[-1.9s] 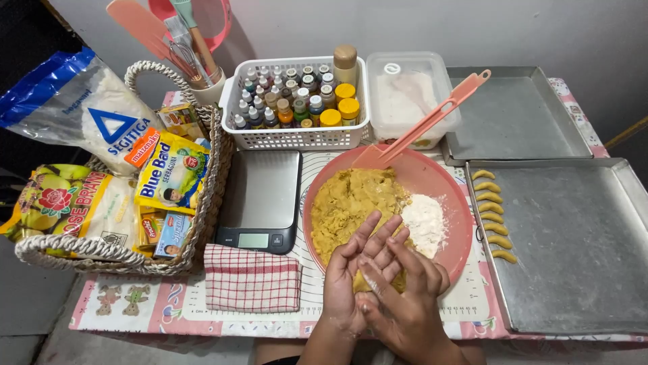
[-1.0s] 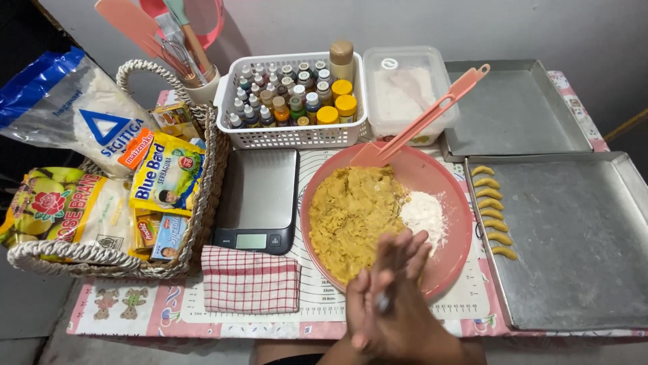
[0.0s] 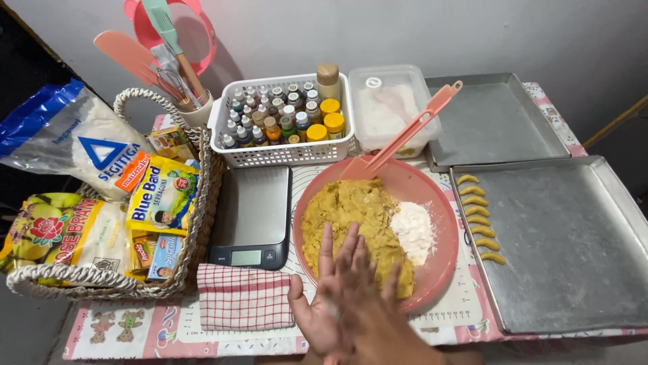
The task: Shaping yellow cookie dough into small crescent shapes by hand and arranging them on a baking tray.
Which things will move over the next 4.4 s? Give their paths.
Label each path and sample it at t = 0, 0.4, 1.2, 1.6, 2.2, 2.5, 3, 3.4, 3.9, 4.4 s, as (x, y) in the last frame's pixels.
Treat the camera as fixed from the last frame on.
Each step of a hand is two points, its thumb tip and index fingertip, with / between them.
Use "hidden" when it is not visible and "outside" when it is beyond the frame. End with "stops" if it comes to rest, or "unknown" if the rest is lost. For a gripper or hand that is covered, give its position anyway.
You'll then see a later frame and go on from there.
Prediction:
left hand: (290, 274)/(329, 224) (308, 280)/(345, 234) (309, 275)/(351, 228) (304, 257)/(342, 216) (334, 270)/(364, 236) (343, 267)/(376, 245) (318, 284)/(365, 243) (319, 298)/(385, 255) (318, 279)/(379, 243) (325, 296)/(334, 258)
right hand: (335, 325)/(337, 247) (287, 294)/(323, 224) (323, 346)/(332, 262) (329, 328)/(309, 273) (328, 293)/(318, 242) (384, 279)/(356, 222) outside/(286, 353) (356, 361)/(332, 268) (317, 364)/(286, 353) (342, 348)/(320, 305)

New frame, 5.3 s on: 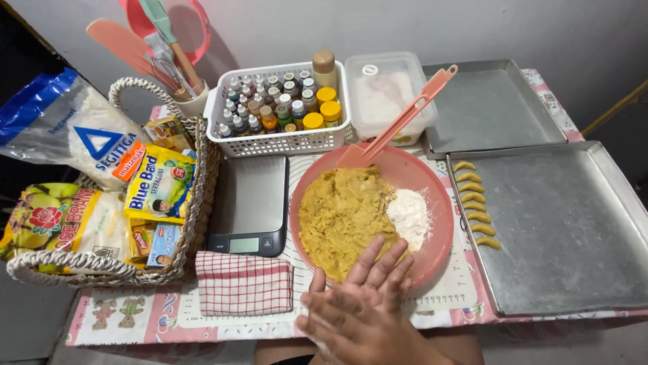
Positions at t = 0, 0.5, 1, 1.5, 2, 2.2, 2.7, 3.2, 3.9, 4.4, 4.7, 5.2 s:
small piece of yellow cookie dough: hidden (356, 302) (350, 293) (349, 312) (357, 292) (351, 291) (348, 286) (359, 285) (379, 286) (500, 251) (497, 251) (493, 251)
left hand: (315, 263)/(380, 239) (326, 266)/(370, 230) (324, 258)/(359, 223) (328, 253)/(385, 236) (342, 261)/(385, 238) (338, 263)/(370, 228) (336, 275)/(362, 226) (342, 293)/(362, 226) (354, 291)/(379, 228) (331, 257)/(340, 218) (330, 257)/(344, 227) (332, 258)/(346, 229)
right hand: (311, 325)/(288, 304) (338, 332)/(327, 248) (359, 320)/(339, 282) (359, 344)/(330, 317) (362, 307)/(362, 240) (359, 312)/(354, 264) (360, 302)/(357, 269) (363, 292)/(363, 274) (376, 299)/(377, 277) (498, 257)/(502, 252) (493, 257)/(497, 253) (495, 261)/(492, 248)

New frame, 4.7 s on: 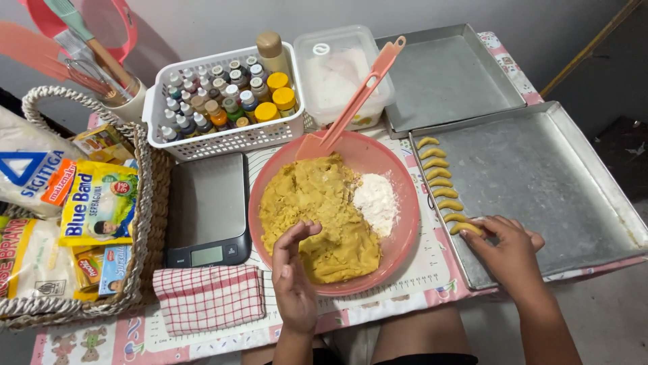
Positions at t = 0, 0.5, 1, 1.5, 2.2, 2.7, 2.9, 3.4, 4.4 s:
left hand: (287, 266)/(303, 228) (289, 266)/(305, 230) (294, 264)/(309, 230) (296, 264)/(309, 230) (295, 264)/(310, 231) (308, 244)/(311, 222) (303, 240)/(312, 221) (287, 238)/(291, 221) (241, 234)/(254, 202)
right hand: (463, 232)/(466, 228) (465, 236)/(461, 223) (473, 238)/(469, 224) (473, 238)/(475, 232) (462, 236)/(452, 222) (410, 234)/(406, 214) (320, 283)/(320, 231) (290, 324)/(339, 240) (328, 250)/(319, 230)

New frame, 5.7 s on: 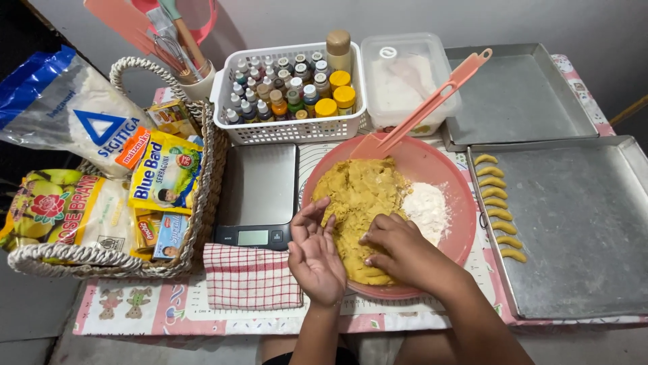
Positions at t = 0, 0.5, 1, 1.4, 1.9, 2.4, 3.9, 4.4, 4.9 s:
small piece of yellow cookie dough: hidden hidden hidden hidden hidden hidden (353, 262) (354, 277) (359, 283)
left hand: (291, 243)/(315, 210) (314, 243)/(326, 211) (315, 242)/(328, 211) (315, 241)/(328, 211) (318, 242)/(328, 214) (319, 240)/(329, 211) (331, 228)/(356, 202) (338, 230)/(370, 198) (348, 238)/(389, 217)
right hand: (367, 263)/(361, 245) (380, 244)/(365, 243) (368, 265)/(365, 265) (370, 265)/(363, 264) (373, 253)/(369, 248) (372, 254)/(375, 240) (354, 269)/(366, 267) (362, 286)/(349, 265) (364, 292)/(346, 265)

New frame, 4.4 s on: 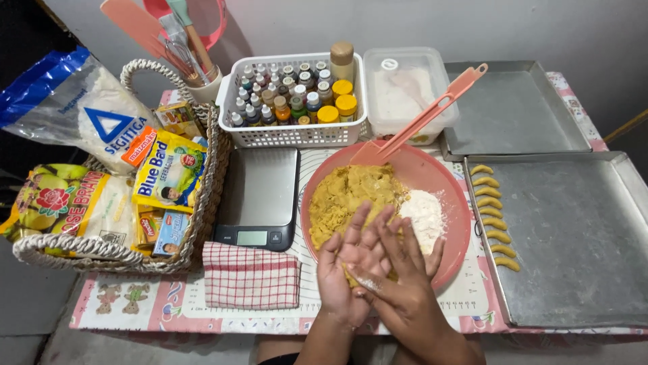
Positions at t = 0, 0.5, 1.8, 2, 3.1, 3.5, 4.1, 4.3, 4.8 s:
small piece of yellow cookie dough: (353, 278) (358, 284) (354, 290) (350, 291) (353, 292) (356, 296) hidden hidden hidden
left hand: (339, 232)/(371, 202) (348, 240)/(389, 221) (314, 253)/(357, 212) (312, 258)/(353, 214) (318, 265)/(335, 211) (343, 259)/(351, 213) (338, 264)/(384, 231) (336, 292)/(393, 241) (351, 283)/(384, 261)
right hand: (361, 287)/(349, 266) (362, 293)/(346, 265) (359, 296)/(348, 271) (357, 296)/(351, 285) (358, 294)/(350, 281) (370, 307)/(358, 275) (329, 262)/(373, 223) (339, 358)/(322, 332) (373, 345)/(370, 270)

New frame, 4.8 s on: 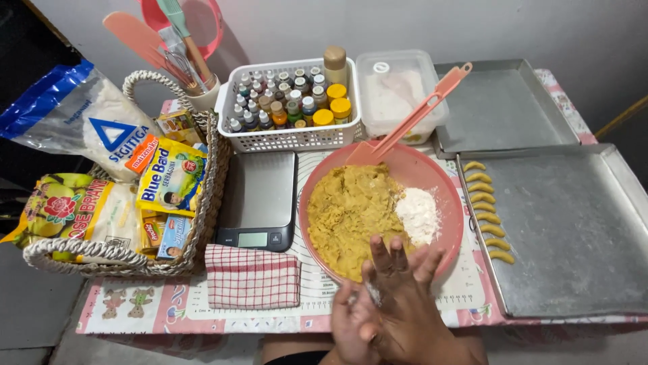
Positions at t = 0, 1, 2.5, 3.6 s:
left hand: (347, 280)/(379, 257) (354, 261)/(386, 235) (344, 251)/(377, 229) (315, 282)/(368, 223)
right hand: (368, 336)/(363, 263) (354, 332)/(396, 272) (384, 287)/(346, 229) (332, 353)/(316, 285)

